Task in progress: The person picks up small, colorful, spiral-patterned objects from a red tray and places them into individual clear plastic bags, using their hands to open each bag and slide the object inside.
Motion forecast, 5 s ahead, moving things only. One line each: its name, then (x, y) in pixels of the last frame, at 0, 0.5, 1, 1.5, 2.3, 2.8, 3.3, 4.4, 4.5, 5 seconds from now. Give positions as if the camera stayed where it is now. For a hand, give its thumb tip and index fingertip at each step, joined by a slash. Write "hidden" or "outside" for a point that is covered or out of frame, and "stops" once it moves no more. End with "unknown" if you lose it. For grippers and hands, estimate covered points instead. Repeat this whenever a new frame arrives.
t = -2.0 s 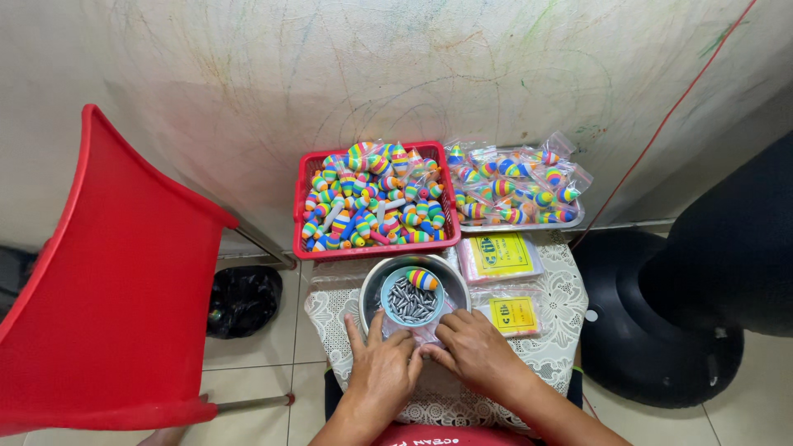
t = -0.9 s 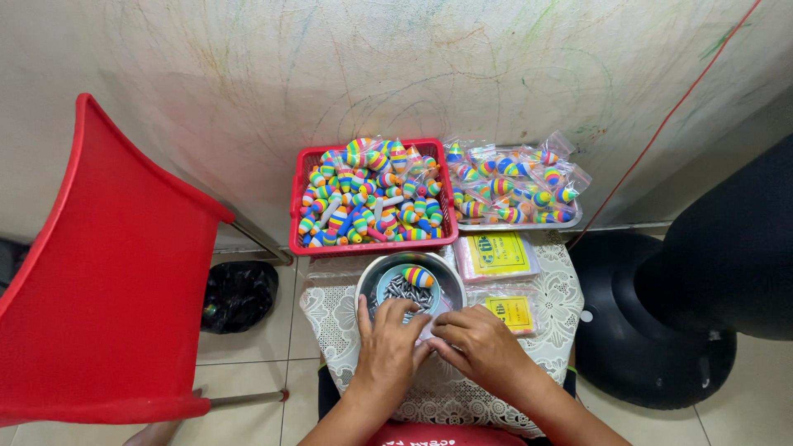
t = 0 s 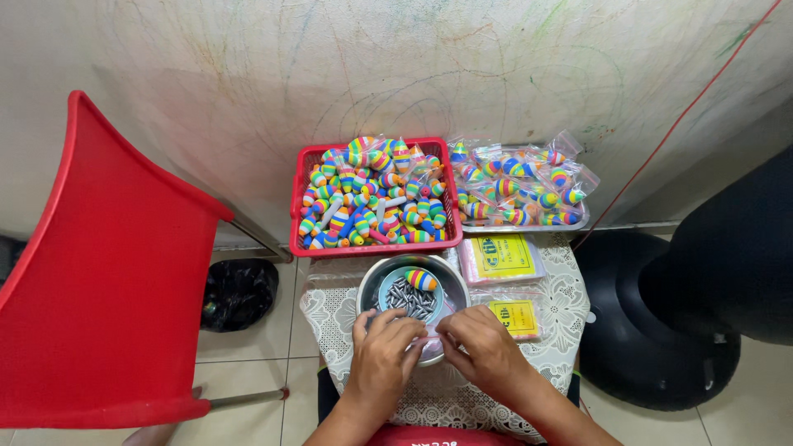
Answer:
small clear zip bag: (434, 332) (431, 333) (426, 310) (434, 304) (434, 298) (436, 289) (430, 292) (432, 324) (428, 321) (423, 321)
left hand: (425, 339)/(424, 338) (426, 333)/(427, 334) (416, 306)/(422, 302) (434, 319)/(429, 314) (418, 297)/(424, 293) (443, 299)/(439, 281) (441, 302)/(437, 271) (444, 325)/(441, 303) (444, 324)/(439, 303) (446, 340)/(434, 300)
right hand: (437, 337)/(440, 336) (446, 327)/(438, 331) (430, 318)/(424, 302) (449, 300)/(448, 294) (450, 278)/(447, 288) (458, 265)/(451, 291) (441, 301)/(445, 284) (438, 335)/(434, 322) (441, 333)/(436, 321) (440, 340)/(434, 333)

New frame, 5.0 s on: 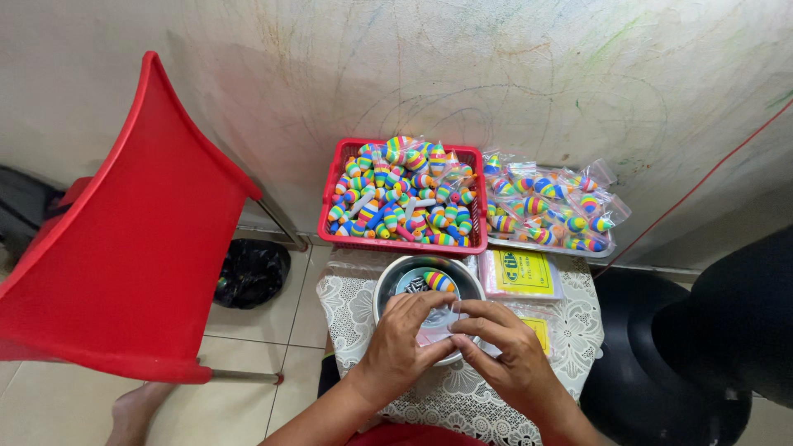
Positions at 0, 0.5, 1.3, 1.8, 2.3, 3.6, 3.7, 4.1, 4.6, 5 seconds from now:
rainbow-striped oval float: (440, 282) (440, 282) (432, 278) (456, 259) (490, 232) (464, 253) (463, 257) (461, 263) (462, 275) (447, 305)
small clear zip bag: (441, 318) (428, 321) (400, 298) (404, 291) (417, 272) (430, 272) (430, 275) (432, 279) (438, 289) (433, 309)
left hand: (461, 341)/(455, 300) (450, 329)/(443, 308) (418, 302)/(408, 287) (420, 299)/(409, 278) (437, 283)/(423, 248) (459, 282)/(437, 249) (458, 282)/(439, 248) (457, 285)/(444, 252) (463, 293)/(455, 261) (454, 317)/(446, 292)
right hand: (456, 339)/(450, 332) (493, 306)/(490, 296) (437, 296)/(437, 272) (440, 285)/(436, 276) (496, 250)/(494, 207) (460, 274)/(491, 246) (458, 278)/(488, 250) (456, 284)/(487, 257) (442, 295)/(483, 270) (435, 316)/(465, 305)

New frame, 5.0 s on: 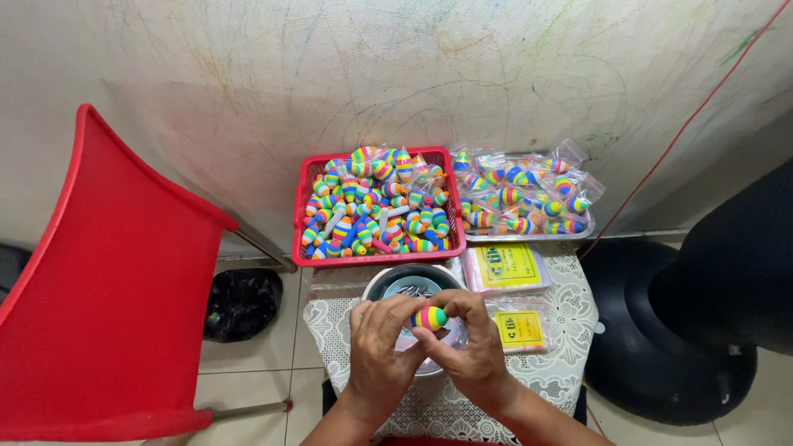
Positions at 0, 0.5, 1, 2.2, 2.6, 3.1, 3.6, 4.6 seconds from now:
rainbow-striped oval float: (429, 318) (431, 331) (423, 335) (425, 299) (414, 301) (423, 305) (431, 310) (423, 314)
small clear zip bag: (415, 325) (435, 331) (432, 334) (434, 298) (425, 299) (430, 303) (436, 307) (430, 312)
left hand: (437, 331)/(426, 305) (451, 335)/(443, 311) (440, 335)/(439, 320) (438, 311)/(431, 283) (436, 309)/(426, 292) (433, 309)/(427, 274) (440, 306)/(450, 303) (433, 299)/(442, 307)
right hand: (419, 331)/(447, 316) (443, 338)/(444, 336) (432, 344)/(435, 336) (450, 315)/(455, 304) (449, 315)/(447, 312) (454, 312)/(454, 306) (452, 320)/(453, 315) (443, 321)/(443, 311)

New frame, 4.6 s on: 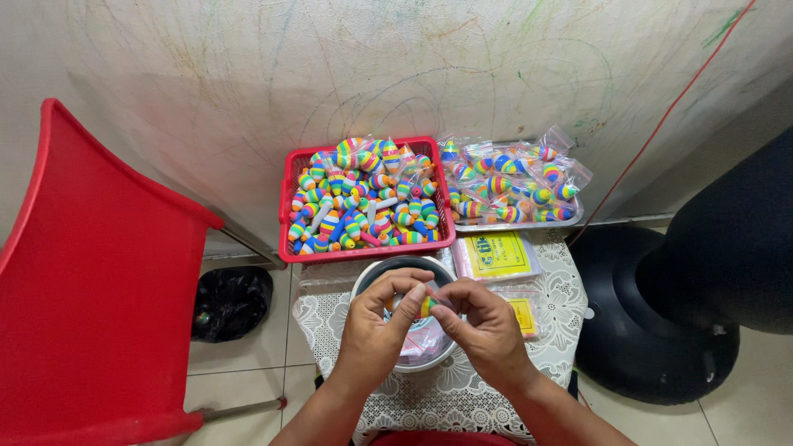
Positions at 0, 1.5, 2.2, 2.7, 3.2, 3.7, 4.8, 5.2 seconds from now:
rainbow-striped oval float: (413, 305) (407, 310) (410, 322) (410, 324) (412, 322) (417, 321) (416, 351) (455, 310)
small clear zip bag: (420, 302) (413, 310) (416, 322) (416, 322) (417, 321) (423, 320) (425, 350) (462, 309)
left hand: (422, 290)/(432, 297) (425, 306)/(420, 307) (439, 319)/(432, 320) (441, 320)/(433, 322) (439, 321)/(434, 322) (425, 313)/(423, 318) (431, 350)/(430, 350) (431, 345)/(426, 326)
right hand: (434, 311)/(434, 301) (434, 313)/(437, 317) (439, 322)/(441, 321) (439, 324)/(442, 326) (439, 325)/(444, 327) (437, 327)/(446, 330) (435, 355)/(431, 351) (479, 316)/(473, 310)

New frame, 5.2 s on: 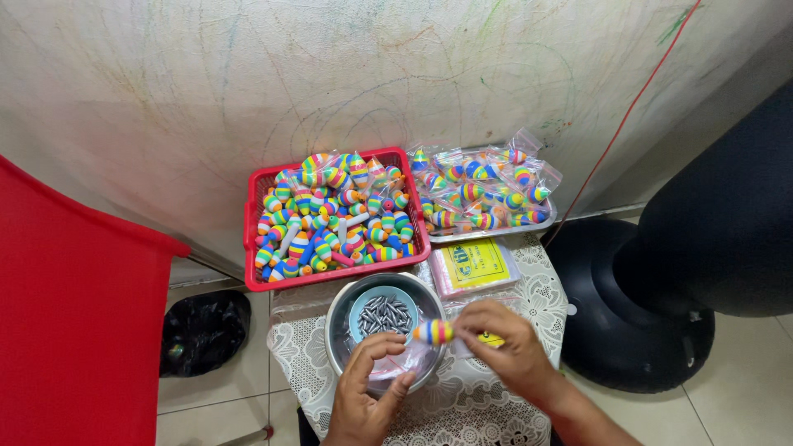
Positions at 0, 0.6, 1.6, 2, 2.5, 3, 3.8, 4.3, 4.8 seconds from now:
rainbow-striped oval float: (432, 332) (477, 148) (464, 149) (464, 148) (455, 161) stops
small clear zip bag: (440, 331) (481, 148) (469, 149) (468, 148) (461, 160) stops
left hand: (410, 372)/(404, 352) (373, 364)/(369, 349) (381, 357)/(374, 341) (364, 358)/(356, 345) (362, 362)/(356, 349) (362, 361)/(354, 346) (402, 383)/(386, 352) (428, 403)/(400, 387) (431, 411)/(401, 384)
right hand: (458, 336)/(452, 329) (488, 142)/(487, 141) (495, 145)/(489, 138) (471, 160)/(465, 153) (476, 157)/(465, 154) (493, 139)/(483, 129) (466, 256)/(454, 245) (410, 380)/(424, 374) (398, 400)/(423, 385)

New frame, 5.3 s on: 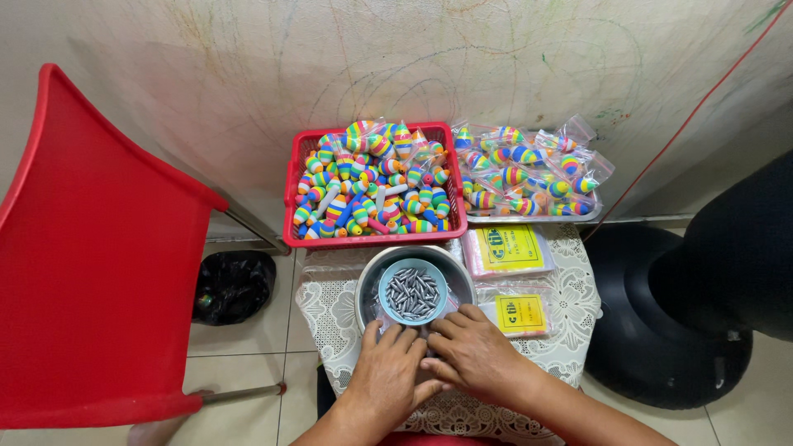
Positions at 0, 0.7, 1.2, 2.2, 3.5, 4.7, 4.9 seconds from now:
left hand: (446, 383)/(420, 354) (436, 376)/(425, 348) (422, 345)/(423, 343) (421, 352)/(416, 350) (419, 350)/(421, 328) (416, 348)/(418, 330) (416, 346)/(413, 329)
right hand: (419, 362)/(438, 352) (423, 356)/(435, 348) (434, 342)/(432, 334) (423, 228)/(426, 208) (419, 183)/(406, 169) (459, 317)/(461, 307) (459, 329)/(461, 319)

